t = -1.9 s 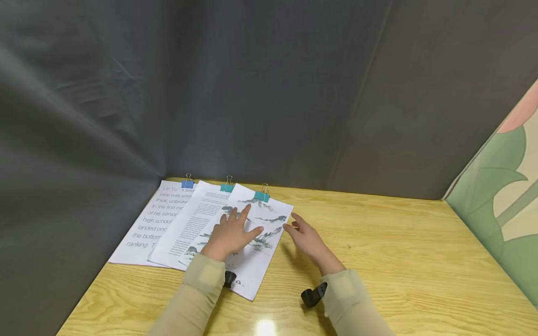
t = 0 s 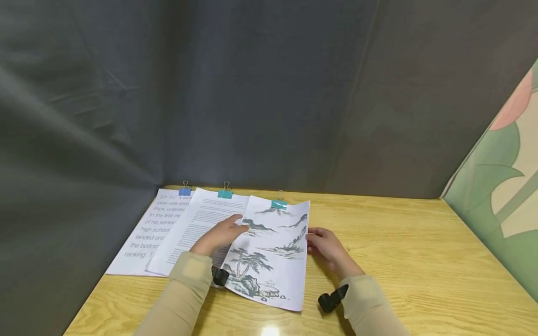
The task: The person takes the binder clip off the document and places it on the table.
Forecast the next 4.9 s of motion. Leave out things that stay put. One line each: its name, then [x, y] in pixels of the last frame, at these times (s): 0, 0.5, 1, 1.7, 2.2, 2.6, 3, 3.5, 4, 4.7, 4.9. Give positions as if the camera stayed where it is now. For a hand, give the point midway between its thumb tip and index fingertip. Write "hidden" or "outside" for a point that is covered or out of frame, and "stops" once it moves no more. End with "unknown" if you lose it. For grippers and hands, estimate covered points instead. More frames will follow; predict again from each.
landscape painting paper stack: [271, 250] [283, 254] [293, 255] [312, 258] [324, 260] [332, 262] [334, 258] [339, 256] [338, 256] [344, 256] [345, 256]
teal binder clip: [279, 204] [288, 206] [296, 207] [312, 210] [319, 211] [323, 212] [329, 207] [331, 204] [329, 204] [336, 204] [337, 205]
left hand: [251, 221] [256, 222] [265, 220] [285, 213] [298, 215] [299, 217] [299, 214] [305, 216] [304, 215] [309, 215] [311, 215]
right hand: [312, 234] [325, 239] [336, 240] [355, 243] [366, 245] [373, 247] [372, 233] [352, 200] [339, 192] [343, 182] [342, 183]

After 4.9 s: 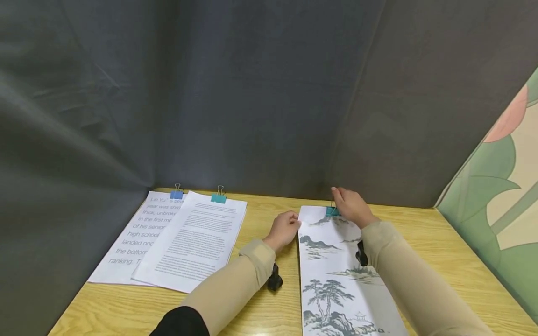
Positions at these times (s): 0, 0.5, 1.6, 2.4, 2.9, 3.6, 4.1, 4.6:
landscape painting paper stack: [340, 266] [341, 266] [342, 264] [345, 268] [352, 270] [364, 273] [375, 272] [386, 275]
teal binder clip: [333, 212] [337, 211] [334, 211] [361, 202] [385, 216] [418, 241] [433, 250] [432, 255]
left hand: [306, 222] [308, 222] [306, 223] [308, 225] [313, 226] [324, 228] [335, 228] [343, 230]
right hand: [339, 190] [341, 198] [339, 198] [376, 189] [403, 202] [435, 227] [451, 235] [449, 239]

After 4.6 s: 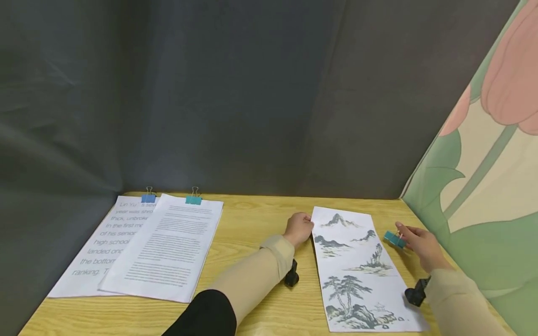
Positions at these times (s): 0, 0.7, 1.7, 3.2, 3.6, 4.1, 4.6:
left hand: [317, 224] [320, 227] [309, 216] [251, 208] [238, 209] [213, 213] [201, 213]
right hand: [409, 226] [402, 230] [409, 224] [320, 220] [305, 224] [286, 228] [273, 230]

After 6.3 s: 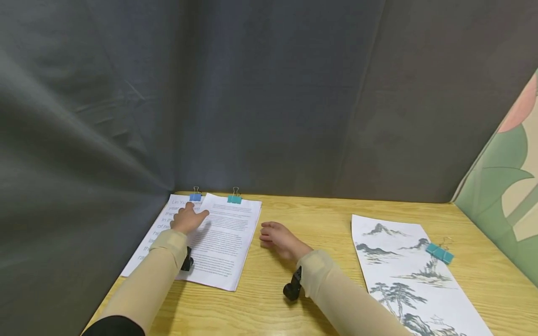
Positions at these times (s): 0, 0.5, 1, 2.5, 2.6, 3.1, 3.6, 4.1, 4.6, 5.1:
small-print text document: [218, 241] [218, 241] [217, 239] [215, 239] [216, 238] [221, 240] [229, 240] [239, 242] [245, 244] [256, 248]
teal binder clip: [235, 200] [235, 200] [235, 199] [235, 199] [234, 199] [237, 200] [245, 200] [249, 200] [254, 201] [262, 203]
left hand: [206, 209] [202, 209] [201, 215] [201, 220] [201, 219] [202, 219] [211, 219] [218, 221] [225, 222] [235, 226]
right hand: [268, 228] [263, 230] [260, 232] [259, 235] [259, 235] [264, 230] [273, 232] [279, 230] [285, 232] [295, 231]

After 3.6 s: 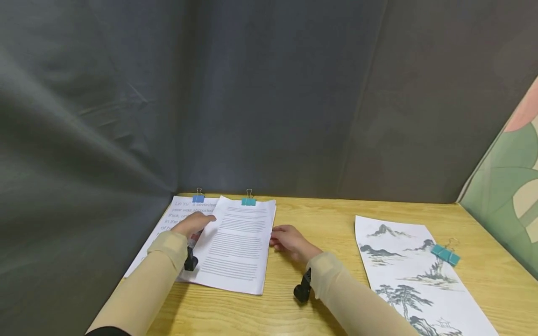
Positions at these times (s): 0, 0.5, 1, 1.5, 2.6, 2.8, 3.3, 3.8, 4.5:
small-print text document: [234, 244] [243, 245] [249, 246] [259, 246] [278, 248] [281, 249] [290, 251] [295, 252] [305, 256]
teal binder clip: [249, 202] [253, 202] [258, 203] [266, 204] [285, 205] [286, 206] [293, 207] [297, 207] [305, 209]
left hand: [216, 221] [223, 223] [229, 223] [240, 227] [260, 218] [262, 218] [267, 216] [273, 216] [281, 217]
right hand: [277, 233] [283, 231] [289, 234] [299, 233] [319, 236] [322, 235] [330, 237] [336, 239] [346, 242]

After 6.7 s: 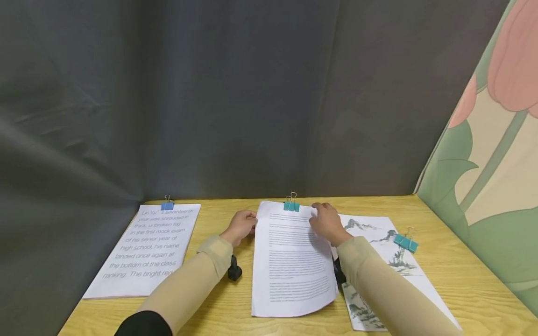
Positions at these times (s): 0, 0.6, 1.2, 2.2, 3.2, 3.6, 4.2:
teal binder clip: [292, 206] [289, 205] [291, 204] [293, 201] [292, 200] [291, 201] [297, 193]
right hand: [320, 212] [308, 194] [299, 188] [299, 186] [296, 192] [297, 192] [307, 185]

